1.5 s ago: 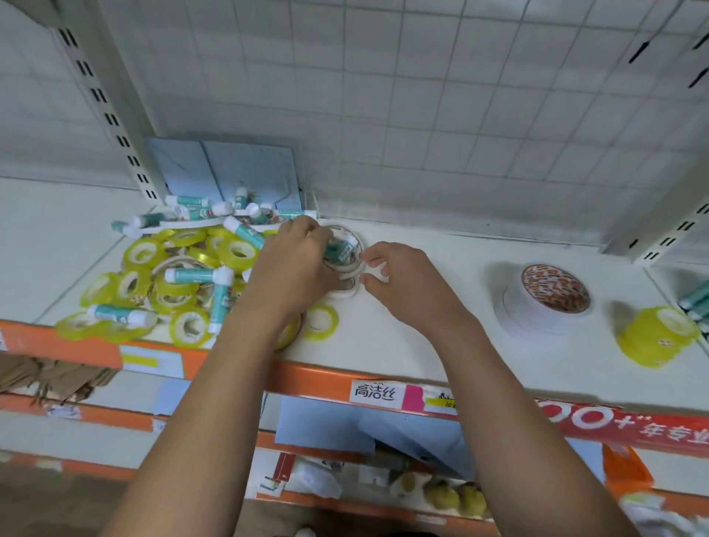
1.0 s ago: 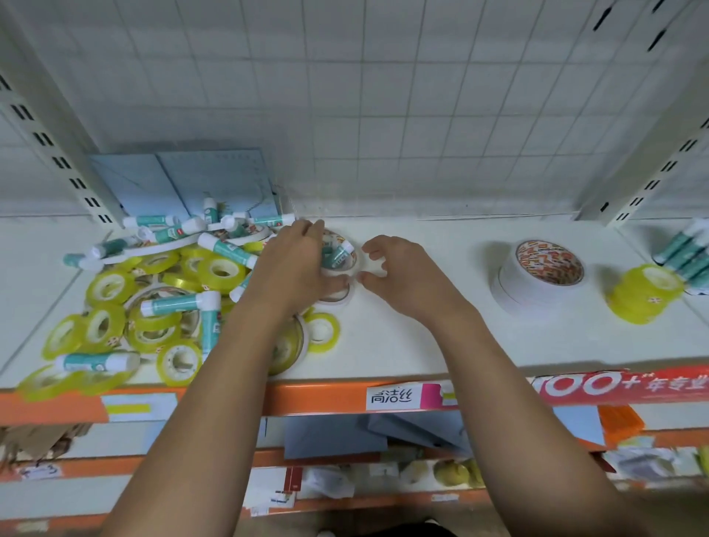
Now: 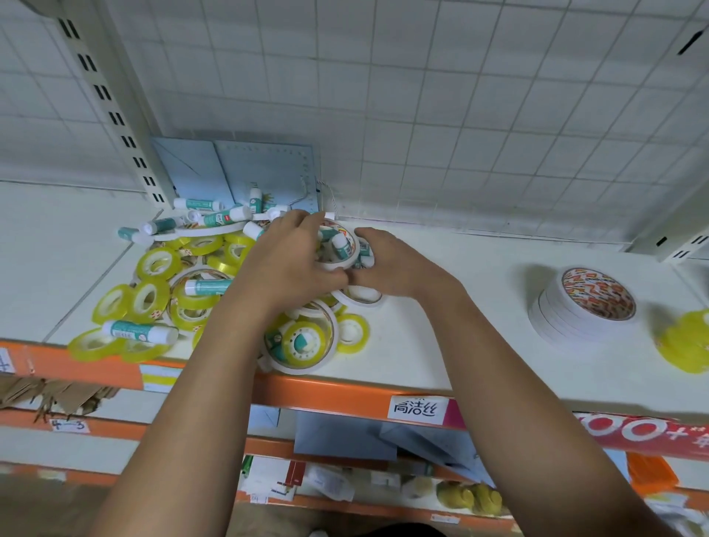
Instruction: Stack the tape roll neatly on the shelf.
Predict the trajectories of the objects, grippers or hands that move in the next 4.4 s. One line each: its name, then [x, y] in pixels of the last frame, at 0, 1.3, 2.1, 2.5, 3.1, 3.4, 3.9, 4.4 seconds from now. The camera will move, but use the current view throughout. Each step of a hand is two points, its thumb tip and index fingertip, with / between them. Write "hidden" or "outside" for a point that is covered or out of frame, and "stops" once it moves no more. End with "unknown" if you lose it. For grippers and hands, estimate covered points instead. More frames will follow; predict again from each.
white tape roll: [335, 246] [453, 242] [588, 272] [602, 289] [602, 288] [594, 279] [594, 275] [593, 267]
white tape roll: [357, 255] [500, 258] [621, 296] [620, 306] [618, 304] [610, 294] [612, 291] [608, 283]
left hand: [345, 272]/[325, 208] [483, 279]/[445, 210] [604, 308]/[589, 232] [625, 335]/[598, 243] [630, 337]/[586, 283] [611, 325]/[582, 277] [618, 317]/[593, 277] [552, 324]/[507, 274]
right hand: [334, 279]/[346, 250] [466, 290]/[490, 258] [596, 334]/[606, 273] [612, 341]/[617, 296] [613, 338]/[618, 302] [607, 327]/[613, 295] [600, 326]/[601, 292] [624, 340]/[626, 321]

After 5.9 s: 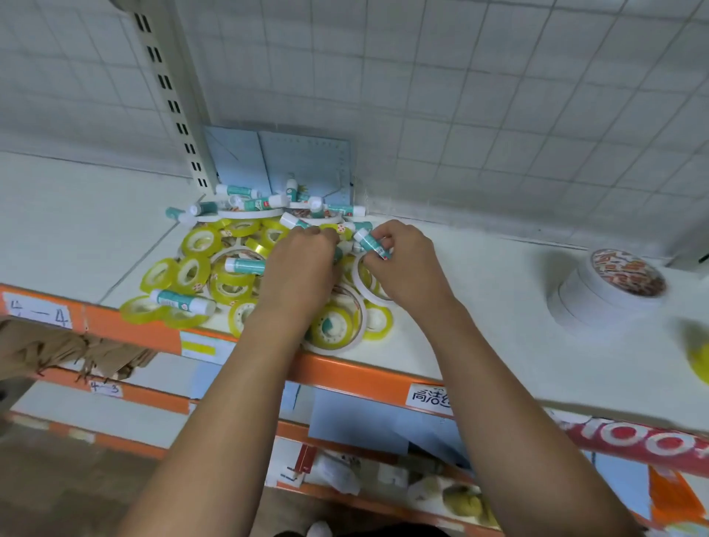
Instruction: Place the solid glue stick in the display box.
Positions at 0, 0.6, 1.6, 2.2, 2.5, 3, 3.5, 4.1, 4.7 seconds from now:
teal and white glue stick: [372, 244] [533, 291] outside outside outside outside outside outside outside
teal and white glue stick: [336, 254] [481, 292] outside outside outside hidden hidden outside outside
left hand: [331, 259]/[329, 239] [471, 299]/[476, 277] outside outside outside outside outside outside outside
right hand: [369, 254]/[370, 238] [530, 301]/[529, 282] outside outside outside outside outside outside outside

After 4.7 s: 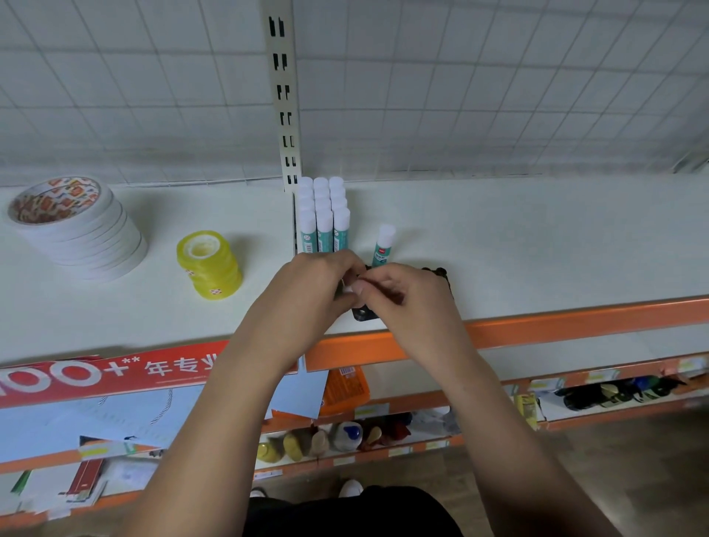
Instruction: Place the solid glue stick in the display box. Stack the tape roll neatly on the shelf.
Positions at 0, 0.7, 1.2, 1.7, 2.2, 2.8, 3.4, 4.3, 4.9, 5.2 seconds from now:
teal and white glue stick: [348, 286] [355, 256] [364, 247] [366, 270] [359, 251] [365, 246] [337, 250] [330, 242] stops
black plastic display tray: [364, 303] [364, 303] [364, 303] [364, 303] [364, 303] [373, 293] [347, 300] [331, 293] stops
left hand: [358, 291]/[363, 270] [357, 257]/[353, 229] [367, 242]/[363, 233] [364, 259]/[362, 247] [356, 262]/[356, 248] [365, 258]/[360, 250] [336, 263]/[335, 256] [55, 304]/[58, 296] outside outside
right hand: [357, 283]/[353, 280] [385, 286]/[379, 274] [389, 287]/[385, 295] [381, 287]/[379, 270] [384, 278]/[382, 261] [383, 284]/[379, 293] [348, 288]/[352, 293] [103, 312]/[90, 286] outside outside

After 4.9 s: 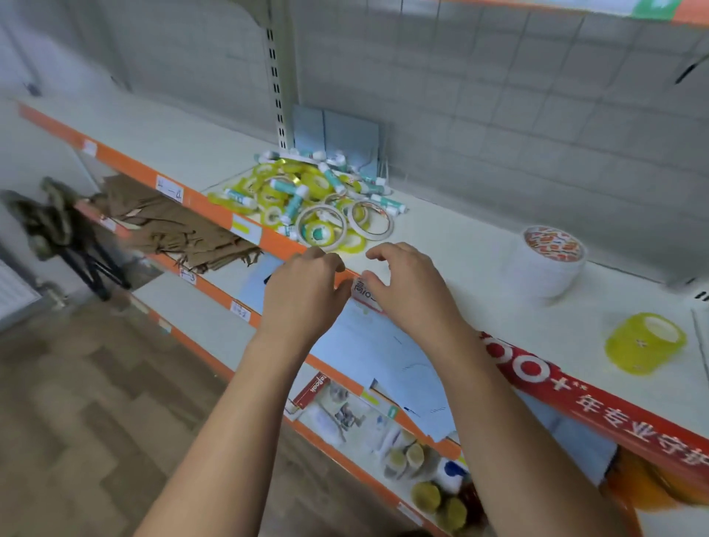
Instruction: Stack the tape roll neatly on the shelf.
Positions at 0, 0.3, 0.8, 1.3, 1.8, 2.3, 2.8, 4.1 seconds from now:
white tape roll: [321, 227] [321, 227] [326, 224] [328, 219] [406, 209] [505, 205] [569, 234] [561, 237]
white tape roll: [371, 219] [371, 219] [368, 216] [373, 216] [456, 213] [554, 229] [562, 241] [562, 241]
left hand: [350, 276]/[340, 264] [340, 254]/[333, 234] [339, 245]/[334, 212] [336, 242]/[339, 210] [410, 233]/[422, 204] [508, 230]/[524, 201] [573, 257]/[588, 233] [527, 273]/[521, 229]
right hand: [368, 272]/[370, 253] [361, 245]/[364, 233] [357, 226]/[370, 207] [352, 221]/[377, 206] [434, 229]/[459, 203] [531, 248]/[555, 218] [565, 273]/[603, 234] [562, 256]/[613, 223]

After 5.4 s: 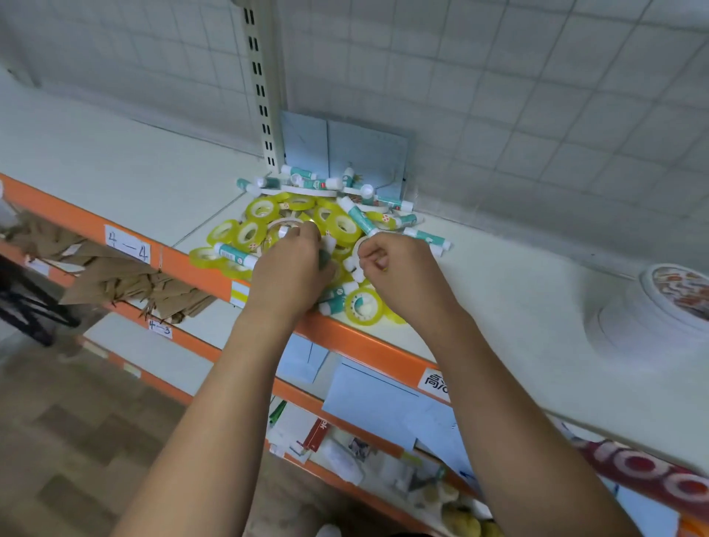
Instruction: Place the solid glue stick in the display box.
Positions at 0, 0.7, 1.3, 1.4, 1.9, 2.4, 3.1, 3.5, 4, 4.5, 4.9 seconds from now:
teal and white glue stick: [325, 252] [332, 228] [473, 279] [526, 308] outside outside outside stops
teal and white glue stick: [358, 216] [351, 211] [516, 304] [588, 344] outside outside outside outside outside outside outside
left hand: [330, 261]/[314, 245] [329, 231]/[326, 220] [472, 283]/[480, 261] [523, 313]/[531, 296] outside outside outside outside outside outside outside
right hand: [367, 258]/[359, 256] [363, 217]/[358, 207] [504, 312]/[508, 295] [571, 350]/[575, 332] outside outside outside outside outside outside outside

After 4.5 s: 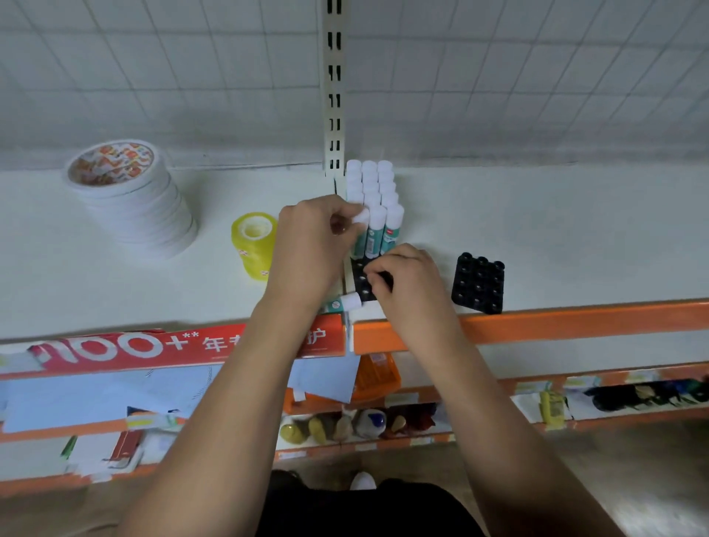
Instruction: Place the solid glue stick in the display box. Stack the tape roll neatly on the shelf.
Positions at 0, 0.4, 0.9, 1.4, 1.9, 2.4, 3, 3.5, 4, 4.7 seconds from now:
teal and white glue stick: [338, 304] [338, 304] [347, 297] [372, 263] [394, 237] [392, 239] [392, 241] hidden hidden hidden
left hand: [361, 221]/[361, 207] [359, 236]/[346, 219] [359, 300]/[357, 289] [386, 261]/[379, 252] [382, 275]/[377, 273] [370, 280]/[370, 279] [363, 267]/[355, 275] outside outside outside
right hand: [374, 270]/[366, 266] [369, 271]/[362, 261] [371, 271]/[364, 275] [392, 243]/[393, 242] [404, 224]/[402, 216] [400, 231]/[402, 229] [394, 233]/[391, 207] outside outside outside

